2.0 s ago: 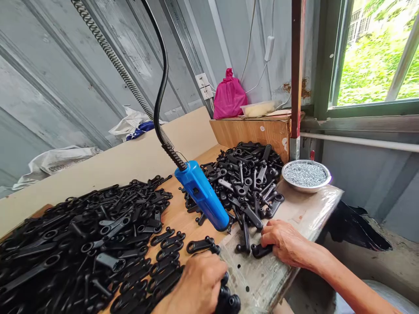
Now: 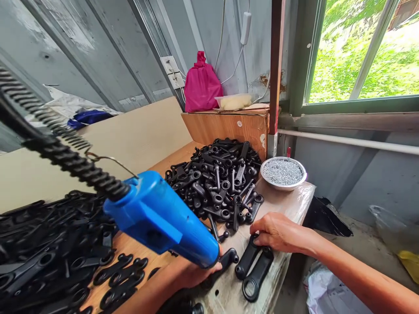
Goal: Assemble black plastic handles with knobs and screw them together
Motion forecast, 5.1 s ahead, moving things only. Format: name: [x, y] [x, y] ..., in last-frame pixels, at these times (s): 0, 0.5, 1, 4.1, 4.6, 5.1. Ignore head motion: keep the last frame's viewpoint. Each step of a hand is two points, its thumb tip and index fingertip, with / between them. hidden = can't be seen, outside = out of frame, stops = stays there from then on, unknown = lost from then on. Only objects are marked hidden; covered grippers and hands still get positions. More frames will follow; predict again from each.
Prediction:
black plastic handle: [249, 256] [257, 288] stops
black plastic handle: [254, 208] [252, 206] [270, 220] [273, 250] stops
black plastic handle: hidden hidden hidden [248, 206] [278, 202] [289, 213]
left hand: [219, 266]/[222, 264] [221, 256]/[220, 268] [212, 244]/[210, 245] unknown
right hand: [259, 242]/[259, 244] [250, 224]/[251, 224] [292, 227]/[289, 234] [264, 202]/[255, 203] [291, 213]/[286, 208] [294, 206]/[280, 206]

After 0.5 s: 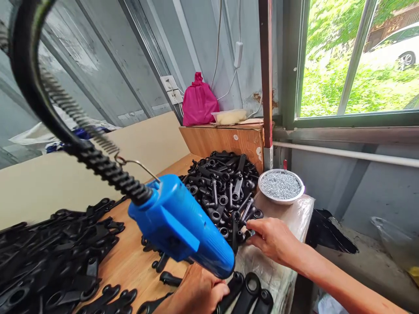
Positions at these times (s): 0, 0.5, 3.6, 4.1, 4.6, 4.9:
black plastic handle: [251, 223] [271, 238] [276, 275] stops
black plastic handle: hidden hidden [247, 223] [278, 217] [291, 229] [285, 232]
left hand: [220, 284]/[219, 299] [210, 268]/[207, 270] unknown
right hand: [250, 243]/[251, 243] [295, 245]/[292, 254] [264, 218]/[255, 219] [292, 229]/[286, 224] [295, 221]/[280, 221] [297, 221]/[287, 227]

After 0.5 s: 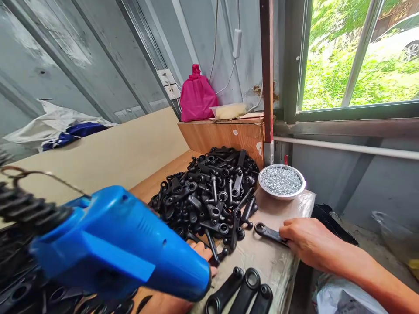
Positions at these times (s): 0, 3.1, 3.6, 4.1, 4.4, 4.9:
black plastic handle: [272, 234] [277, 271] stops
black plastic handle: hidden [247, 219] [279, 213] [291, 225] [285, 228] [284, 228]
right hand: [296, 241]/[292, 249] [264, 214]/[255, 215] [292, 225]/[287, 220] [296, 217]/[281, 217] [298, 217]/[288, 223] [305, 220]/[295, 223]

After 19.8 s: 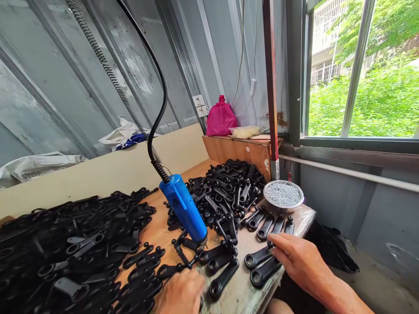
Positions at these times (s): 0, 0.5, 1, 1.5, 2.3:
black plastic handle: [232, 231] [228, 226] [226, 229] [243, 242] [249, 290]
left hand: [193, 286]/[198, 300] [215, 224]/[218, 221] unknown
right hand: [274, 248]/[268, 248] [232, 236]/[228, 239] [228, 239]/[225, 242] [251, 267]/[255, 256] outside

